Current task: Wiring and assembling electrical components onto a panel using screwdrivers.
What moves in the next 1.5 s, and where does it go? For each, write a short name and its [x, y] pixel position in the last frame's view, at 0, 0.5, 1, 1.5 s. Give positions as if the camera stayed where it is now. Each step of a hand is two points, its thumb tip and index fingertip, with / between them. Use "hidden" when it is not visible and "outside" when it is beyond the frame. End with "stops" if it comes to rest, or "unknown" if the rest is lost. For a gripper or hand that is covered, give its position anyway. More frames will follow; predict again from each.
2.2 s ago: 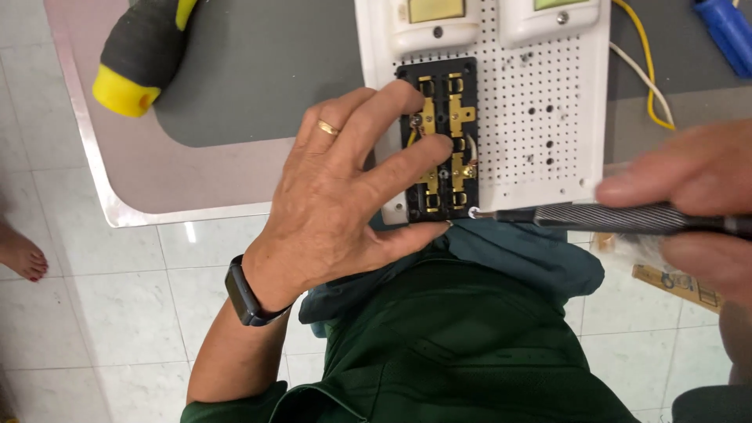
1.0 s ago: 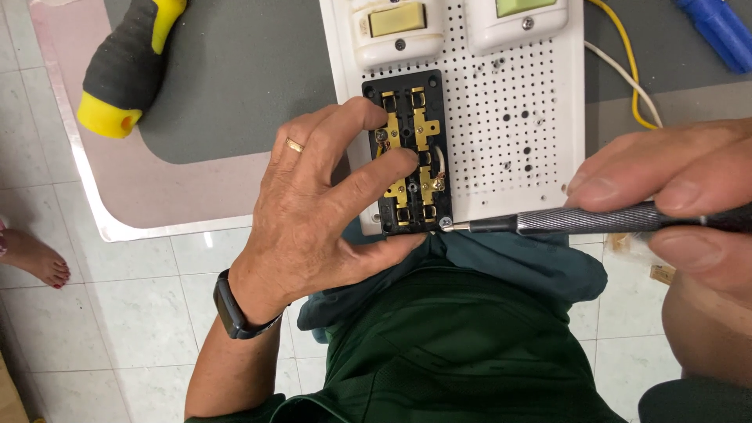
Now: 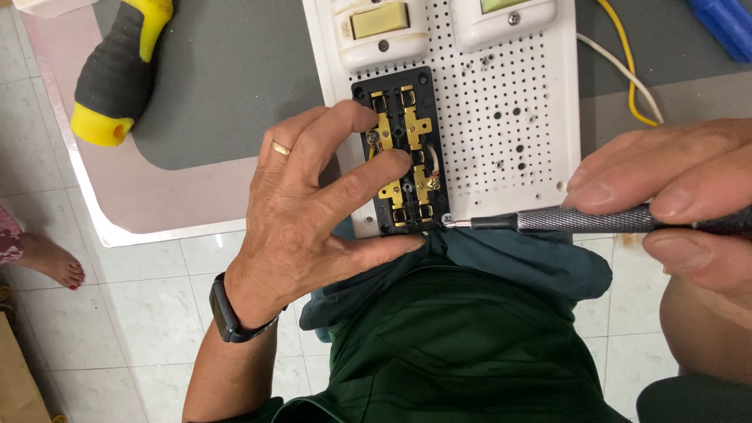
precision screwdriver with knurled metal grip and blue end: [623, 220] [613, 229] [615, 216] [607, 256]
left hand: [425, 241]/[401, 164] [427, 241]/[402, 162] [426, 242]/[401, 162] [441, 249]/[396, 161]
right hand: [664, 236]/[666, 212] [629, 251]/[631, 225] [635, 229]/[640, 201] [631, 282]/[633, 262]

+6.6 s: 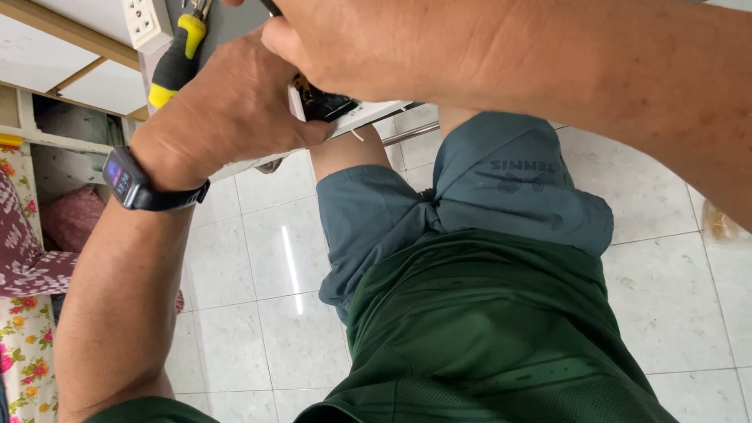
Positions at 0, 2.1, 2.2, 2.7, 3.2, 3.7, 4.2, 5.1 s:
precision screwdriver with knurled metal grip and blue end: [270, 7] hidden hidden hidden hidden [358, 40] [446, 25] outside
left hand: [322, 122]/[321, 86] [336, 131]/[346, 88] [341, 135]/[340, 90] [345, 130]/[341, 99] [328, 129]/[348, 79] [337, 127]/[345, 57] [359, 114]/[359, 46] [303, 89]/[304, 49]

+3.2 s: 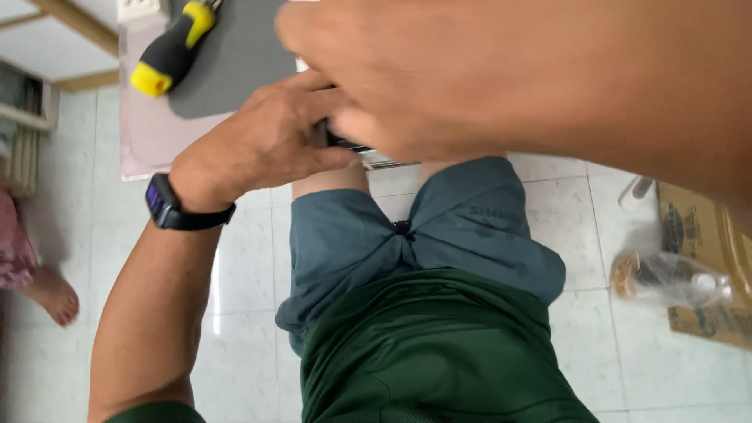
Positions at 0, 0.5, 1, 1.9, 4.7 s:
precision screwdriver with knurled metal grip and blue end: hidden [400, 82] [471, 87] outside hidden
left hand: [346, 156]/[377, 114] [350, 155]/[379, 93] [373, 147]/[390, 85] [338, 115]/[341, 77] [359, 122]/[345, 94]
right hand: [364, 65]/[402, 93] [381, 109]/[445, 65] [462, 113]/[466, 89] outside unknown

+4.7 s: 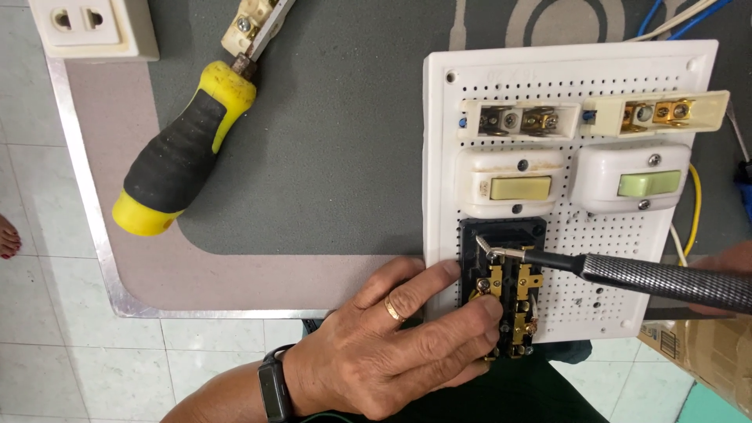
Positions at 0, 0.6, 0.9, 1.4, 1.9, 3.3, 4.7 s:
precision screwdriver with knurled metal grip and blue end: hidden [659, 247] [662, 247] [659, 224] [671, 246] [657, 251] [644, 277]
small silver screw: hidden [494, 225] [492, 233] [491, 219] [502, 222] [495, 213] [473, 228]

